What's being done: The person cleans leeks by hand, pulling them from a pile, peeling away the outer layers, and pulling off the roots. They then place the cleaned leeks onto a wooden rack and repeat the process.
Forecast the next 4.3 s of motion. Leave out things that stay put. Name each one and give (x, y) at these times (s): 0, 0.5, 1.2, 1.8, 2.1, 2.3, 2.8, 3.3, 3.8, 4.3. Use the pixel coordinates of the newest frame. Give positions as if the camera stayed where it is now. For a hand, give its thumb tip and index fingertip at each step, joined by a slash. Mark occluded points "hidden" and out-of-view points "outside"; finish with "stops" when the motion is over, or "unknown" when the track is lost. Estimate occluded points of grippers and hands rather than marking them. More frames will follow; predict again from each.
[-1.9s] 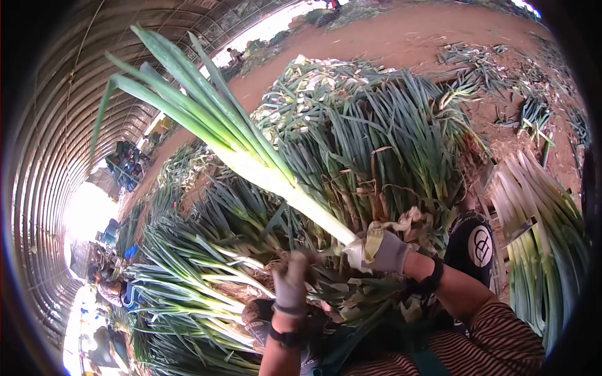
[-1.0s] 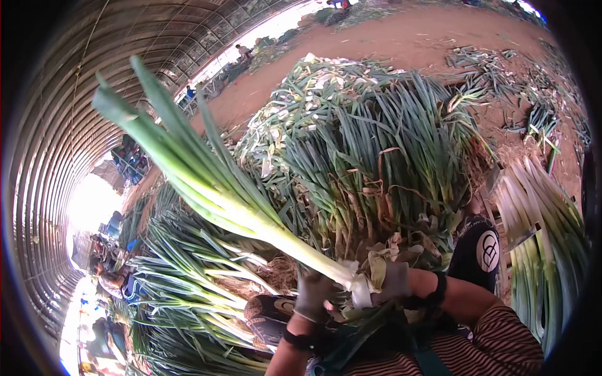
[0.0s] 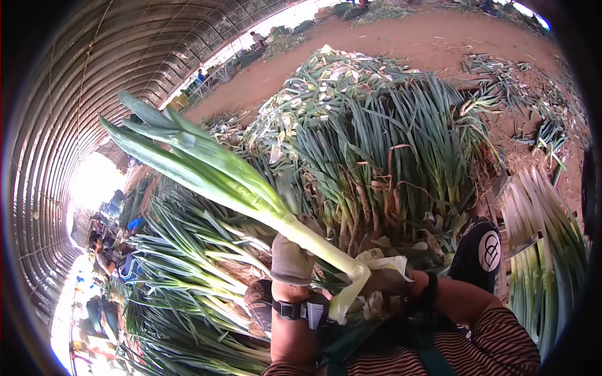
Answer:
large leek with pale peeling skin: (259, 205) (256, 226) (256, 217) (243, 243) (238, 246) (243, 251) (237, 269) (236, 271) (238, 275) (241, 266)
left hand: (314, 231)/(312, 225) (372, 280)/(376, 269) (307, 263)/(304, 265) (225, 254)/(249, 227) (232, 232)/(243, 234) (238, 236)/(247, 239) (232, 249)/(240, 254) (221, 259)/(233, 261) (222, 265)/(235, 264) (225, 257)/(241, 258)
right hand: (359, 288)/(345, 281) (358, 304)/(346, 293) (354, 290)/(346, 273) (345, 297)/(335, 282) (381, 265)/(386, 237) (324, 282)/(320, 257) (357, 309)/(364, 300) (424, 316)/(420, 284) (315, 307)/(326, 309) (388, 330)/(391, 322)

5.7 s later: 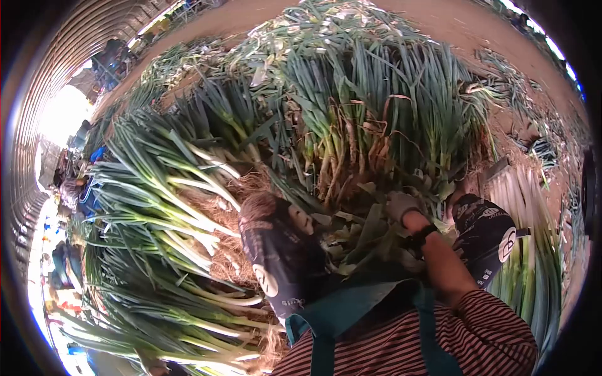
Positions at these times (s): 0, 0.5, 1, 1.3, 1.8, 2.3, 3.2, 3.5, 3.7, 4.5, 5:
leek with dry brown outer skin: (348, 122) (348, 122) (340, 113) (346, 99) (312, 126) (311, 120) (312, 102) (302, 102) (296, 97) (314, 83) (295, 106)
left hand: (131, 339)/(134, 337) (218, 143)/(223, 136) (271, 131)/(275, 133) (268, 133)/(272, 136) (299, 134)/(309, 147) (311, 132)/(318, 129) (325, 113)/(333, 119) (325, 129)/(327, 132) (324, 124)/(327, 128) (320, 183)/(328, 186) (337, 153)/(342, 143)
right hand: (385, 206)/(391, 199) (367, 174)/(369, 173) (346, 145)/(349, 150) (356, 140)/(361, 144) (357, 216)/(362, 201) (367, 213)/(375, 200) (409, 184)/(424, 164) (388, 205)/(381, 189) (382, 201)/(385, 185) (390, 197)/(395, 174) (370, 220)/(360, 211)

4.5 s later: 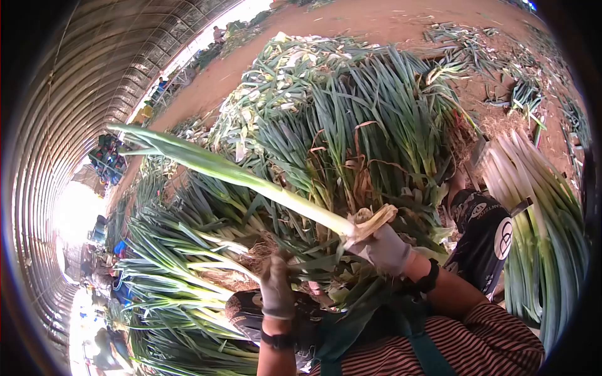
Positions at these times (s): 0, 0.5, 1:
leek with dry brown outer skin: (249, 180) (240, 206) (242, 214)
left hand: (280, 257)/(295, 254) (276, 237)/(282, 225) (276, 242)/(288, 231)
right hand: (347, 247)/(346, 226) (343, 268)/(332, 263) (344, 271)/(333, 271)

